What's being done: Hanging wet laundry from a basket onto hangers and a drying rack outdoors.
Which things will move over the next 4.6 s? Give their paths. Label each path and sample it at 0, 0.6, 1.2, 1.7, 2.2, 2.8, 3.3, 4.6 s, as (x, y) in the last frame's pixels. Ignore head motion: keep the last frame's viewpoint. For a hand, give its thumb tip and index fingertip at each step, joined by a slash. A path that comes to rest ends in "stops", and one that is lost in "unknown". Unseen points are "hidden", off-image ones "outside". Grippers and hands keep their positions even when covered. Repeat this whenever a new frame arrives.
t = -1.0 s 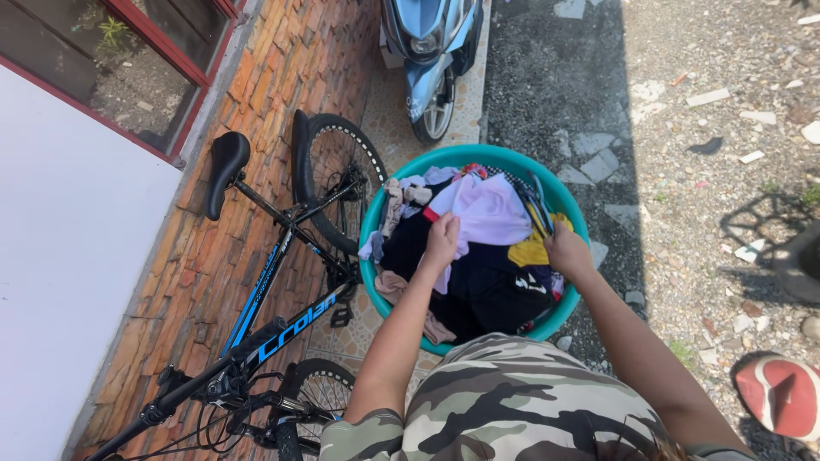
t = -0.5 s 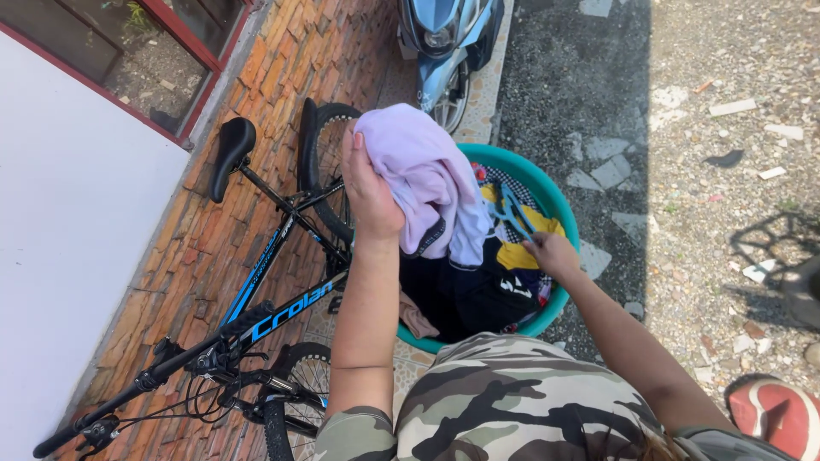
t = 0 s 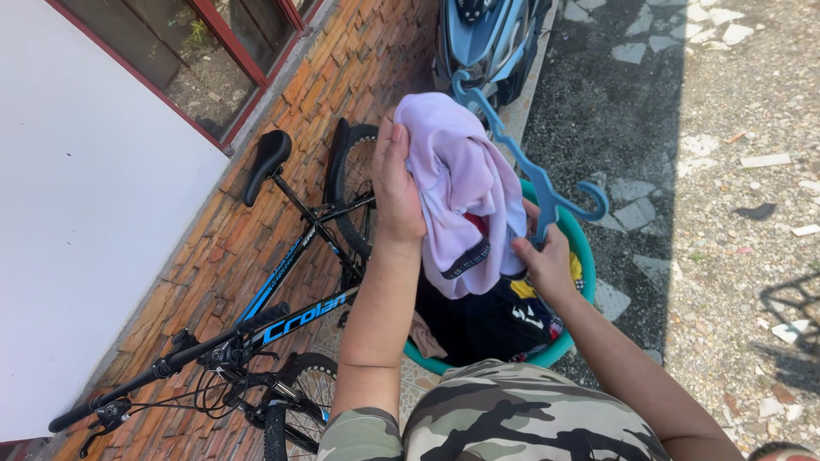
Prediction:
lavender T-shirt with red collar: (459, 192) (484, 251) (497, 228) (483, 263) (493, 241) (489, 274) (497, 252) (487, 237)
blue plastic hanger: (533, 182) (527, 144) (580, 59) (450, 163) (526, 107) (454, 169) (523, 101) (553, 166)
left hand: (391, 127)/(421, 108) (441, 219)/(434, 200) (406, 220)/(407, 208) (440, 195)/(453, 162) (508, 271)/(486, 224) (483, 232)/(470, 198) (461, 231)/(462, 213) (445, 168)/(451, 136)
right hand: (517, 231)/(518, 211) (515, 209)/(518, 217) (553, 135)/(539, 147) (458, 241)/(481, 194) (513, 196)/(514, 199) (465, 230)/(478, 203) (512, 182)/(500, 177) (577, 221)/(559, 213)

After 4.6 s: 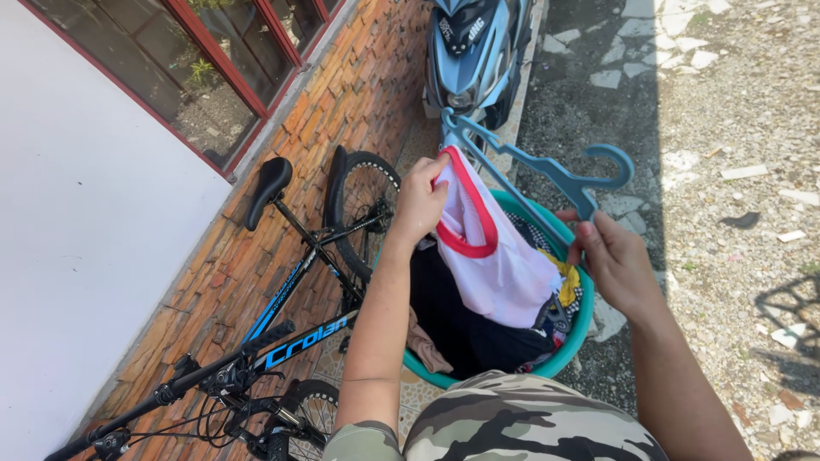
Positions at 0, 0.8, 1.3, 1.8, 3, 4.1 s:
lavender T-shirt with red collar: (489, 250) (497, 248) (494, 250) (517, 247) outside hidden
blue plastic hanger: (548, 177) (535, 221) (476, 179) (518, 190) outside hidden
left hand: (446, 185)/(449, 155) (500, 198)/(505, 175) (445, 167)/(443, 162) (479, 177)/(481, 170) (726, 214)/(729, 190) unknown
right hand: (576, 228)/(557, 221) (541, 244)/(521, 241) (536, 268)/(546, 256) (554, 221)/(566, 205) outside unknown

